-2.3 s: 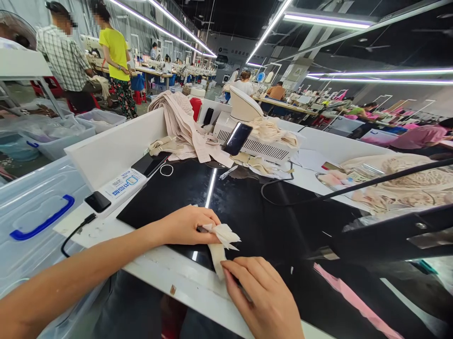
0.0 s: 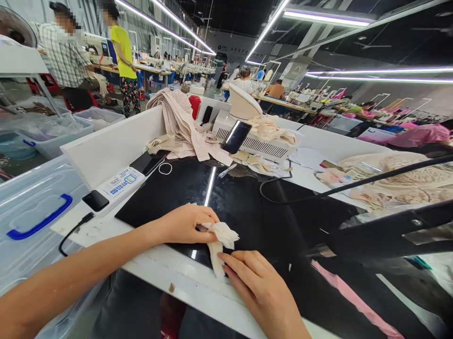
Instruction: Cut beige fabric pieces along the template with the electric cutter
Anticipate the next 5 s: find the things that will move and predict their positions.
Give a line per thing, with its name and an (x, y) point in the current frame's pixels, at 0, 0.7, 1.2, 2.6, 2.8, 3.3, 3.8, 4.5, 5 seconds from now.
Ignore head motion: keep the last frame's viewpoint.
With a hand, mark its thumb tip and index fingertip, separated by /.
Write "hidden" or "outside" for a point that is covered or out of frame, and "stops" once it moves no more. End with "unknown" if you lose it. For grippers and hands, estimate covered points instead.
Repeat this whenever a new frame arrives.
left hand: (217, 237)/(216, 240) (218, 238)/(218, 240) (221, 252)/(217, 242) (218, 241)/(218, 241) (218, 240)/(218, 242) (220, 257)/(215, 242) (219, 239)/(219, 236) stops
right hand: (231, 265)/(217, 254) (227, 261)/(216, 257) (230, 246)/(224, 251) (236, 263)/(223, 258) (235, 258)/(226, 259) (233, 244)/(225, 249) (234, 250)/(227, 248) (232, 266)/(217, 258) (232, 265)/(217, 257)

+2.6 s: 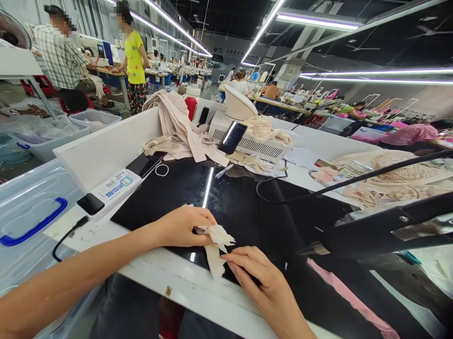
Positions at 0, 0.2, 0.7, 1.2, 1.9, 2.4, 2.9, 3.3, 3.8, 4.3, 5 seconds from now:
left hand: (215, 241)/(214, 242) (215, 241)/(215, 242) (217, 257)/(212, 243) (216, 239)/(216, 237) (216, 238)/(217, 237) (217, 237)/(218, 237) (216, 238)/(218, 238) (216, 240)/(218, 238) (217, 243)/(216, 241) (215, 237)/(217, 238) (215, 238)/(216, 239)
right hand: (232, 263)/(220, 259) (232, 258)/(223, 260) (229, 244)/(222, 249) (231, 250)/(224, 248) (229, 266)/(214, 259) (228, 265)/(214, 258) (228, 262)/(218, 262) (230, 255)/(224, 261) (230, 250)/(224, 254) (222, 267)/(211, 259) (227, 255)/(217, 260)

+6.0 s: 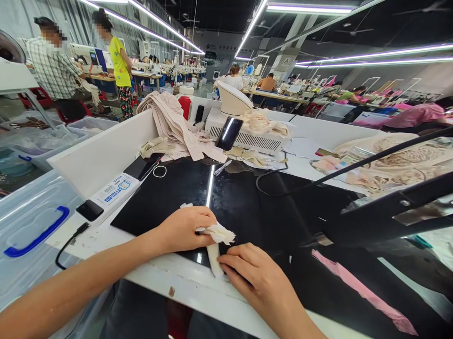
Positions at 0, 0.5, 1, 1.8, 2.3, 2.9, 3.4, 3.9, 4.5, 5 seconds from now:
right hand: (226, 260)/(217, 261) (230, 251)/(226, 258) (231, 258)/(226, 260) (225, 259)/(216, 261) (227, 248)/(224, 258) (229, 253)/(226, 256) (225, 259)/(214, 259) (230, 248)/(227, 259) (225, 265)/(218, 260) (227, 259)/(213, 258)

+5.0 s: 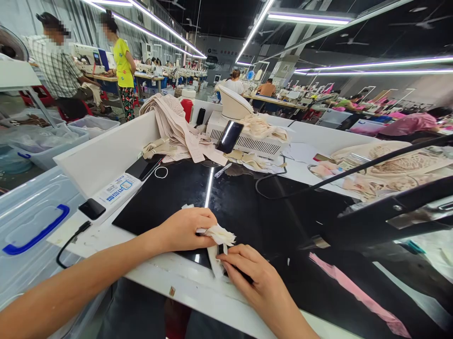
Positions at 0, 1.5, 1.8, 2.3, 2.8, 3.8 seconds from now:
bundle of beige fabric pieces: (218, 241) (217, 241) (217, 242) (215, 239) (214, 236) (205, 242)
left hand: (214, 238)/(219, 238) (217, 241)/(218, 240) (220, 254)/(215, 242) (212, 239)/(219, 239) (214, 239)/(217, 239) (202, 236)/(207, 221)
right hand: (226, 260)/(213, 259) (231, 264)/(220, 265) (233, 252)/(228, 259) (223, 269)/(213, 265) (229, 252)/(222, 257) (240, 253)/(229, 240)

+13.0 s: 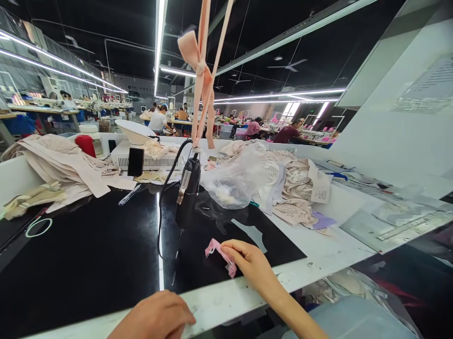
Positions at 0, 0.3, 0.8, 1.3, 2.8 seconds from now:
pink fabric strip: (221, 254) (219, 271) (220, 277) (221, 275) (237, 263)
left hand: (189, 329)/(197, 331) (224, 278)/(217, 274) (225, 274)/(215, 273) (228, 279)/(217, 269) (213, 253)/(206, 262)
right hand: (222, 244)/(220, 257) (218, 260)/(216, 276) (223, 260)/(228, 280) (222, 261)/(227, 280) (241, 250)/(245, 274)

